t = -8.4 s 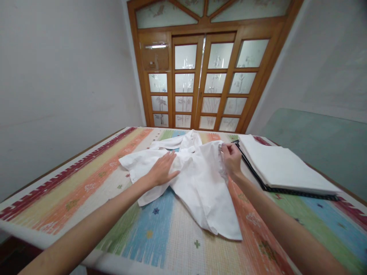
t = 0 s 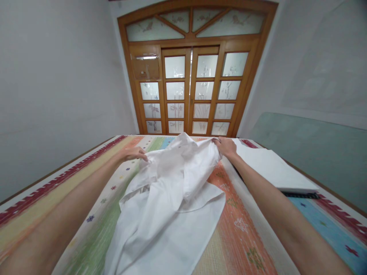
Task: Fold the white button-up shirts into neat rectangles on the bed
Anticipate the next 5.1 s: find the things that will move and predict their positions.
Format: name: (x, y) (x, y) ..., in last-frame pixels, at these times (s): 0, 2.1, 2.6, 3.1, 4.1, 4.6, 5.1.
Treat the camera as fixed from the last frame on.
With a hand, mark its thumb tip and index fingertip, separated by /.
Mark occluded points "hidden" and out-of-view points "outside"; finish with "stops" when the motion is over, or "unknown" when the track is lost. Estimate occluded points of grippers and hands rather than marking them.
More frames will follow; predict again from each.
white button-up shirt: (169, 197) (162, 190) (166, 189) (167, 198) (169, 198) (168, 193) (172, 199)
right hand: (213, 140)/(216, 144) (211, 138)/(212, 144) (221, 136)/(224, 143) (227, 170)/(234, 170) (220, 162)/(225, 165) (225, 143)/(224, 145) (230, 154)/(227, 153)

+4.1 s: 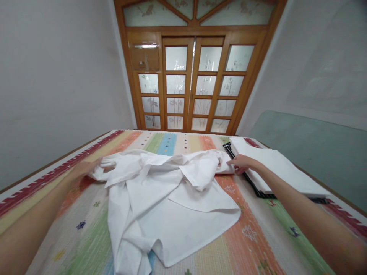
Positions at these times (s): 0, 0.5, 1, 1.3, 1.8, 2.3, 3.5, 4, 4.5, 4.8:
white button-up shirt: (169, 199) (169, 195) (171, 200) (170, 201) (172, 198) (176, 186) stops
right hand: (224, 162)/(229, 165) (230, 142)/(229, 144) (235, 154)/(231, 153) (204, 163)/(199, 165) (195, 156)/(194, 156) (197, 145)/(199, 148) (195, 156)/(196, 151) stops

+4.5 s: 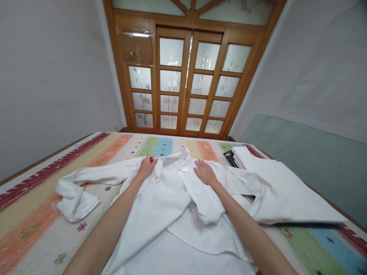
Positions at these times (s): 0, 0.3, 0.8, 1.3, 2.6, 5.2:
white button-up shirt: (177, 206) (176, 208) (175, 206) (176, 206) (175, 202) (176, 225)
left hand: (157, 159)/(155, 161) (157, 159)/(156, 160) (158, 159)/(159, 160) (159, 159)/(157, 159) (162, 153)/(160, 155) (81, 256)/(95, 227)
right hand: (196, 169)/(196, 162) (195, 168)/(196, 162) (195, 160)/(193, 161) (198, 157)/(198, 158) (172, 155)/(172, 158) (251, 228)/(248, 232)

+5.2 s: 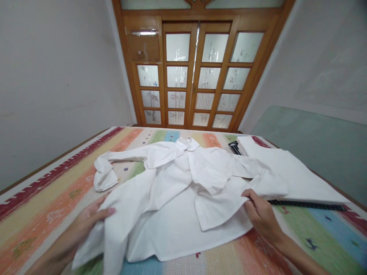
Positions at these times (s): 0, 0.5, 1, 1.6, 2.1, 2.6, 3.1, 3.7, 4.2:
white button-up shirt: (181, 192) (186, 197) (187, 201) (185, 204) (185, 202) (187, 201) (184, 197) (183, 190) (182, 189)
left hand: (113, 204)/(119, 191) (152, 181)/(151, 161) outside/(155, 217) (143, 183)/(139, 174) (149, 174)/(148, 165) (158, 178)/(154, 169) (164, 189)/(161, 175) (159, 200)/(159, 179) unknown
right hand: (245, 199)/(242, 202) (255, 226)/(249, 228) (269, 221)/(254, 210) (265, 221)/(248, 211) (289, 263)/(265, 248) (266, 245)/(266, 243) (189, 170)/(187, 166) (181, 153)/(182, 148) (180, 145)/(182, 146)

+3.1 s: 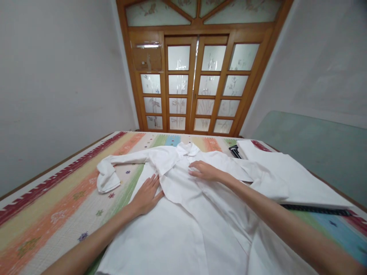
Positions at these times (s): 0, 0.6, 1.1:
white button-up shirt: (185, 200) (184, 193) (183, 193)
left hand: (165, 191)/(162, 178) (160, 203)/(160, 182) unknown
right hand: (190, 173)/(188, 169) (182, 156)/(183, 152) (180, 149)/(183, 150)

